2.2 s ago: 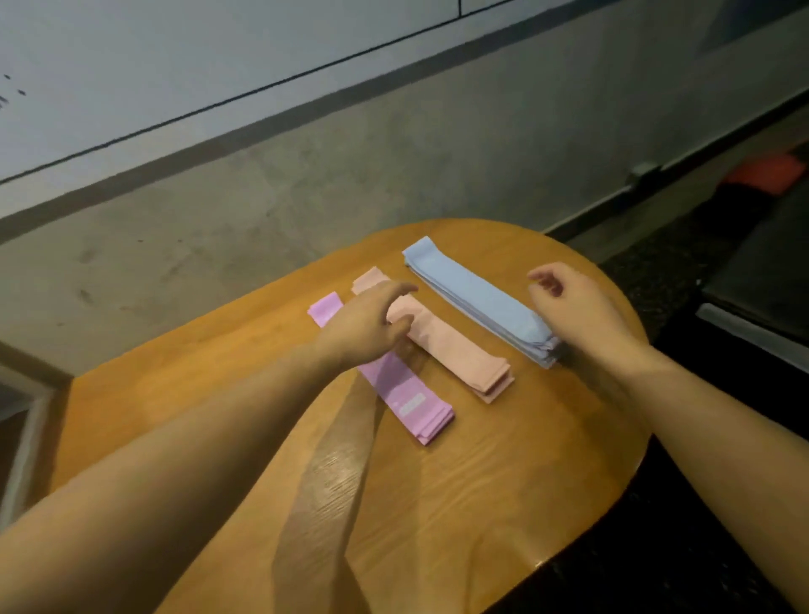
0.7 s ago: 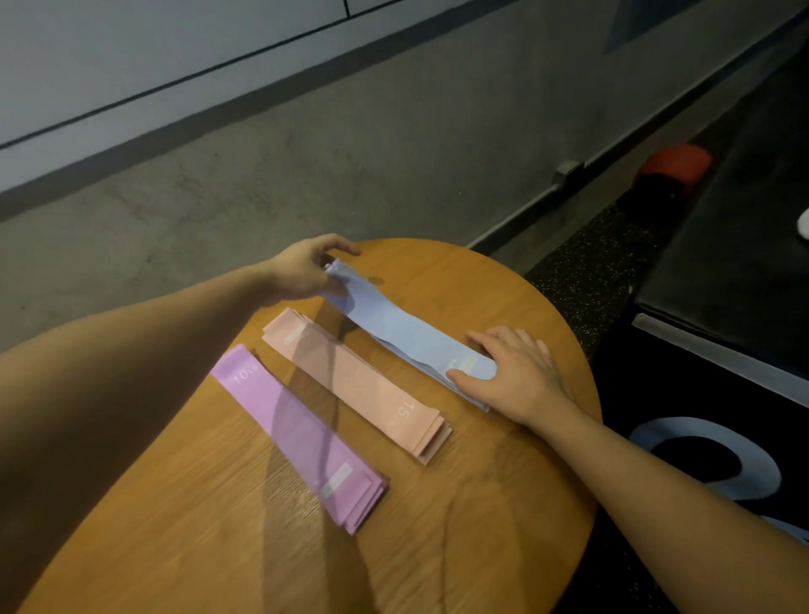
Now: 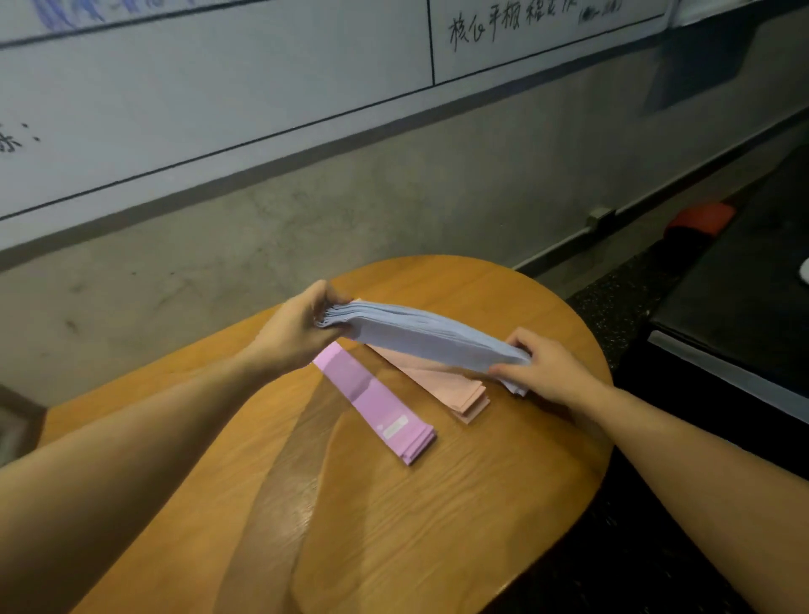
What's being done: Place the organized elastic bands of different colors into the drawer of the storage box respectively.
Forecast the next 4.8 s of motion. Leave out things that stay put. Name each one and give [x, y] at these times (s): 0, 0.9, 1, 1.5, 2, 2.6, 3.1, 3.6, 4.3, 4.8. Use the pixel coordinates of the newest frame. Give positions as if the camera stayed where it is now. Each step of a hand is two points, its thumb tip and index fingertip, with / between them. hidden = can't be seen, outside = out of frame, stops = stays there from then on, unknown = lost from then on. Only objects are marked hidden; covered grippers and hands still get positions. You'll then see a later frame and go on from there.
stack of blue elastic bands: [423, 337] [187, 520] [182, 526] [201, 513] [196, 510] [184, 535] [193, 556] [68, 610] outside [113, 608]
left hand: [348, 331]/[344, 311] [84, 605]/[68, 584] [83, 607]/[61, 592] [111, 601]/[79, 587] [103, 606]/[78, 608] outside/[47, 600] outside/[89, 611] outside/[88, 609] outside/[81, 597] outside/[68, 594]
right hand: [486, 369]/[505, 362] [286, 462]/[273, 446] [275, 467]/[265, 452] [300, 460]/[289, 437] [293, 458]/[291, 433] [274, 443]/[269, 414] [232, 473]/[231, 419] outside/[6, 549] outside/[10, 576] [105, 613]/[103, 545]

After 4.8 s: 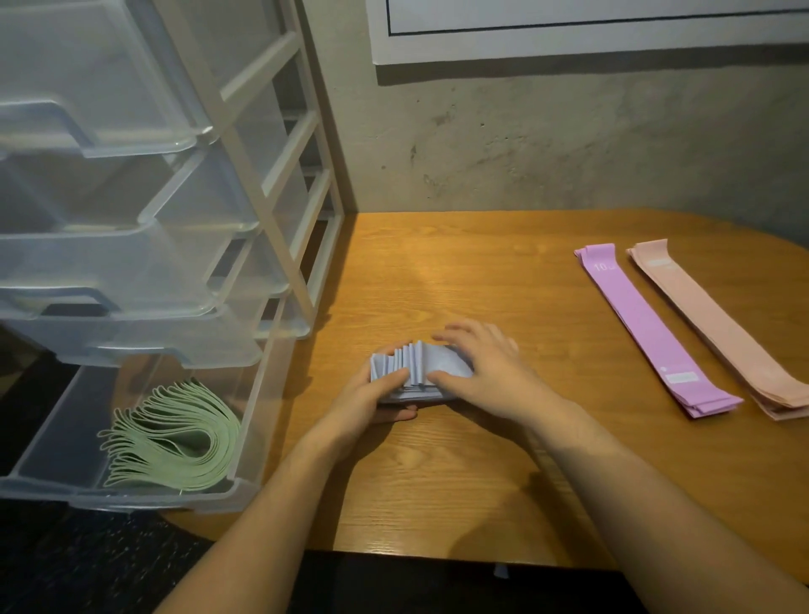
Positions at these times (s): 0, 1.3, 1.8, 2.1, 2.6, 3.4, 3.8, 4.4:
stack of blue elastic bands: [427, 371] [443, 408] [454, 404] [458, 401] [458, 410] [114, 389] [96, 369] outside
clear plastic drawer: [152, 335] [152, 335] [152, 335] [152, 335] [152, 335] [152, 335] [108, 327] [102, 402]
left hand: [413, 372]/[412, 344] [423, 434]/[425, 377] [424, 430]/[434, 385] [437, 428]/[432, 373] [423, 437]/[413, 382] [116, 423]/[99, 341] [105, 395]/[85, 332] outside
right hand: [430, 371]/[431, 326] [472, 440]/[464, 395] [474, 434]/[471, 369] [469, 429]/[467, 368] [481, 434]/[473, 380] [198, 413]/[190, 336] [168, 400]/[168, 323] [51, 379]/[48, 282]

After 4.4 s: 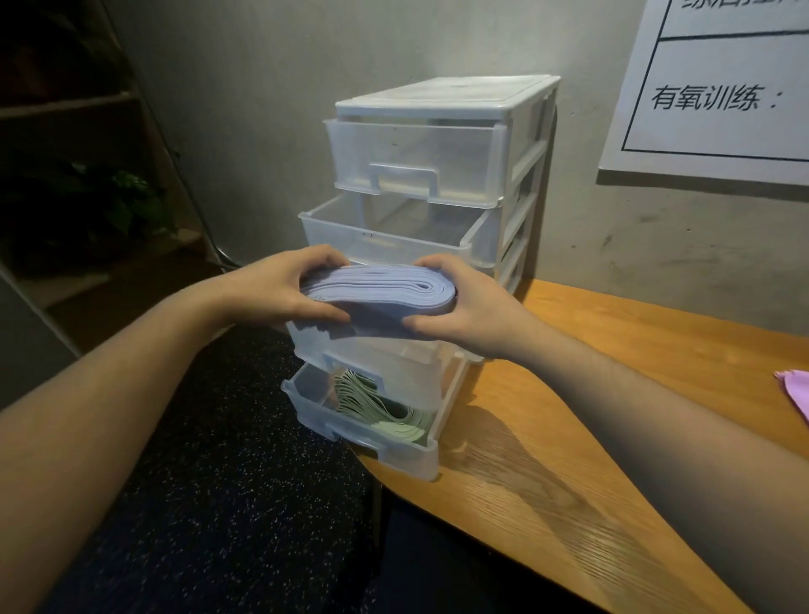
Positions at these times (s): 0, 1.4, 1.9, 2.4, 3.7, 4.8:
stack of blue elastic bands: [379, 294] [387, 339] [389, 336] [402, 337] stops
left hand: [349, 318]/[354, 278] [374, 318]/[378, 321] [390, 313]/[397, 313] [578, 320]/[570, 315] outside outside
right hand: [401, 321]/[410, 268] [397, 337]/[413, 336] [419, 325]/[412, 312] [611, 347]/[601, 346] outside outside

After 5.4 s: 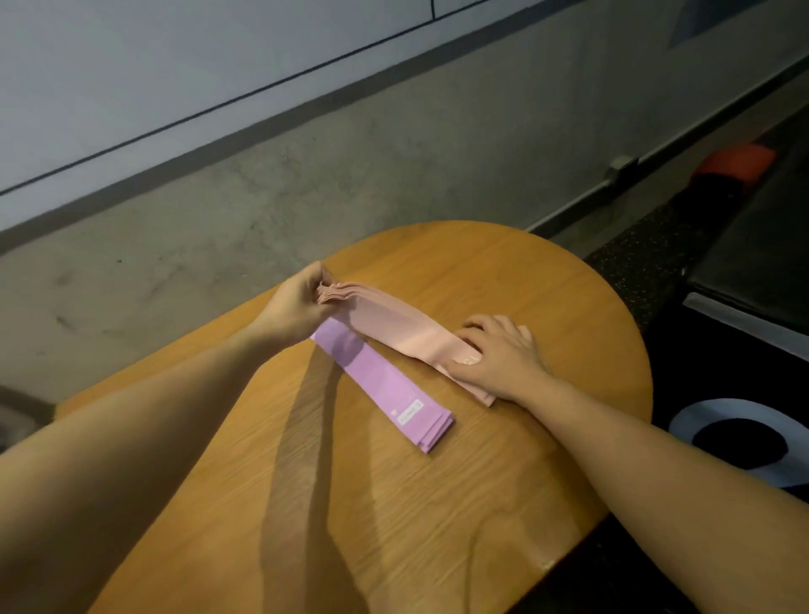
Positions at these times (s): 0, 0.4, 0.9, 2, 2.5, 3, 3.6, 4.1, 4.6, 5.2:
stack of peach elastic bands: [404, 329] [354, 354] [164, 529] [175, 551] [177, 560] [127, 594] outside outside outside outside
left hand: [346, 303]/[335, 295] [282, 357]/[281, 334] [123, 562]/[102, 564] [95, 605]/[101, 590] [100, 609]/[88, 587] [103, 601]/[96, 577] [52, 608]/[93, 577] [105, 611]/[84, 583] outside/[71, 599] outside/[98, 601]
right hand: [443, 360]/[452, 337] [436, 363]/[448, 349] [282, 454]/[290, 430] [304, 462]/[314, 445] [286, 446]/[296, 444] [162, 528]/[174, 507] [21, 612]/[87, 595] [115, 573]/[77, 586] [186, 581]/[171, 548] [207, 593]/[188, 527]

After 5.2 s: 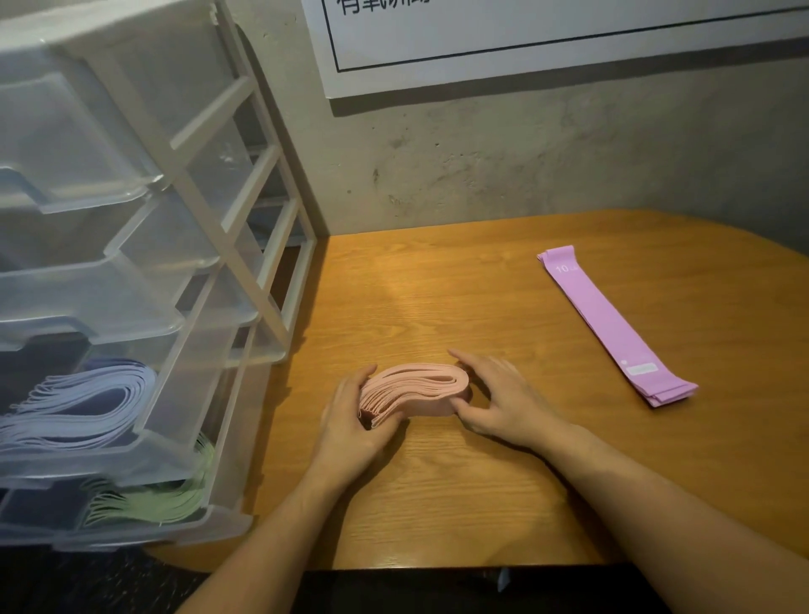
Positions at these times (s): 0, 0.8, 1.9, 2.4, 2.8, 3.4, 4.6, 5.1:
stack of peach elastic bands: [415, 387] [401, 367] [68, 201] [47, 232] [87, 267] [114, 321] stops
clear plastic drawer: [89, 272] [89, 272] [15, 300] outside stops
left hand: [401, 414]/[380, 366] [378, 405]/[374, 367] outside outside outside outside/[8, 288] [472, 201]/[478, 200] [572, 274]/[574, 251]
right hand: [452, 402]/[443, 354] [435, 391]/[433, 365] [16, 218]/[17, 163] outside [47, 300]/[39, 251] [13, 304]/[36, 266] [511, 212]/[504, 211] [636, 289]/[625, 285]

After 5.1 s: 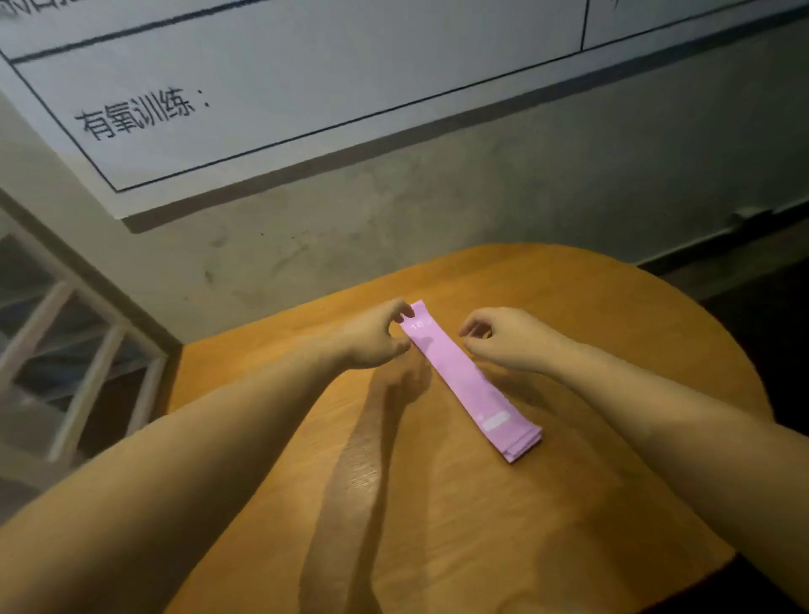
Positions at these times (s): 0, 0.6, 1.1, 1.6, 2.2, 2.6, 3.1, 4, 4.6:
stack of purple elastic bands: [468, 382] [465, 384] [459, 375] [405, 385] [343, 432] [348, 435] [345, 431] [267, 492] [246, 503]
left hand: [409, 340]/[410, 314] [417, 316]/[409, 296] [403, 320]/[409, 301] [320, 368]/[319, 360] [257, 476]/[266, 448] [258, 473]/[263, 457] [255, 476]/[258, 466] [235, 507]/[226, 477] [243, 502]/[225, 481]
right hand: [467, 343]/[460, 338] [455, 361]/[449, 350] [454, 365]/[458, 330] [449, 404]/[442, 396] [387, 426]/[382, 408] [443, 412]/[426, 413] [441, 398]/[433, 392] [248, 475]/[246, 431] [266, 475]/[232, 452]

